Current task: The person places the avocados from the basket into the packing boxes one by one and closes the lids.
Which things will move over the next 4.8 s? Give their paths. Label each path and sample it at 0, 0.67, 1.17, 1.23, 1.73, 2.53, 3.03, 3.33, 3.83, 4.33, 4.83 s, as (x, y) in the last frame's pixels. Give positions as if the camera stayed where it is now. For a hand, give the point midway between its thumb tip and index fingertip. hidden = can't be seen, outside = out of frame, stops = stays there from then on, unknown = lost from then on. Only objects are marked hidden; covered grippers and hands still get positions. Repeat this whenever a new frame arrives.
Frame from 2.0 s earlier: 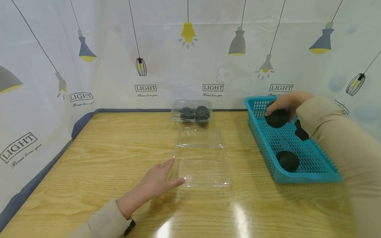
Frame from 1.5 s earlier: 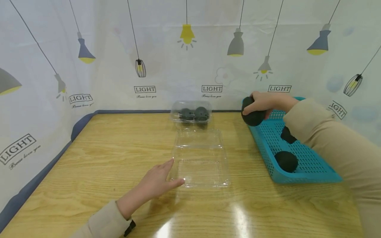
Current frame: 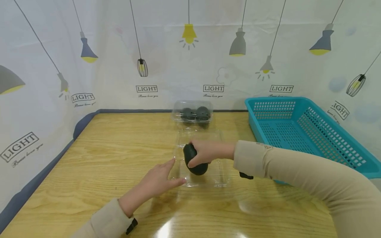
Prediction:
dark green avocado: (195, 159) (188, 169) stops
dark green avocado: (288, 160) (288, 160) (288, 160) (288, 160) (288, 160) (288, 160) (288, 161) (287, 159) (285, 158) (283, 155) (279, 141)
right hand: (189, 154) (182, 164) (181, 160) (181, 159) (203, 124) (275, 146) (274, 155) (273, 156) (267, 158) (269, 150) (268, 136)

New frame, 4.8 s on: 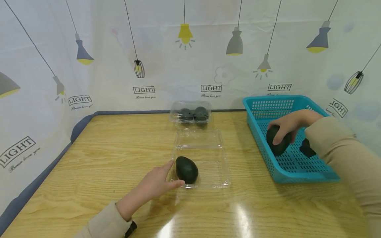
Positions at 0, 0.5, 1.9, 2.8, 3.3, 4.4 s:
dark green avocado: (277, 140) (272, 126) (208, 166) (207, 169) (212, 168) (212, 168)
right hand: (266, 136) (260, 124) (203, 164) (201, 162) (209, 142) (217, 131)

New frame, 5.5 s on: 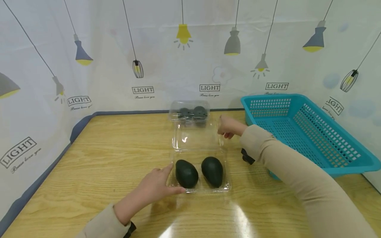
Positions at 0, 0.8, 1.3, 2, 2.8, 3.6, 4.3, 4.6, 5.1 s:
dark green avocado: (186, 174) (186, 174) (186, 174) (186, 174) (186, 174) (186, 156) (175, 152) (167, 151) (158, 148)
dark green avocado: (212, 171) (212, 171) (212, 171) (212, 171) (212, 171) (209, 153) (197, 150) (191, 149) (181, 147)
clear plastic clamshell box: (199, 162) (200, 159) (198, 156) (198, 155) (198, 155) (198, 155) (186, 151) (178, 150) (167, 147)
left hand: (181, 173) (181, 167) (181, 158) (174, 163) (176, 166) (176, 165) (191, 158) (192, 156) (180, 155)
right hand: (220, 124) (225, 120) (224, 145) (224, 155) (224, 157) (224, 155) (211, 152) (203, 150) (202, 148)

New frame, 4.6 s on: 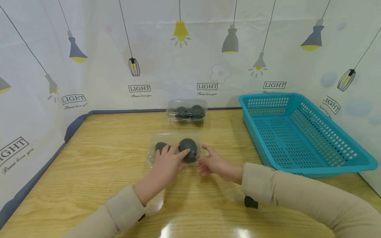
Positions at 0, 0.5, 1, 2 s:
dark green avocado: (163, 152) (154, 149) (132, 144) (129, 121)
dark green avocado: (188, 150) (178, 149) (156, 143) (150, 119)
clear plastic clamshell box: (175, 149) (164, 146) (142, 141) (139, 119)
left hand: (190, 156) (177, 155) (154, 148) (146, 121)
right hand: (201, 150) (199, 147) (203, 135) (196, 129)

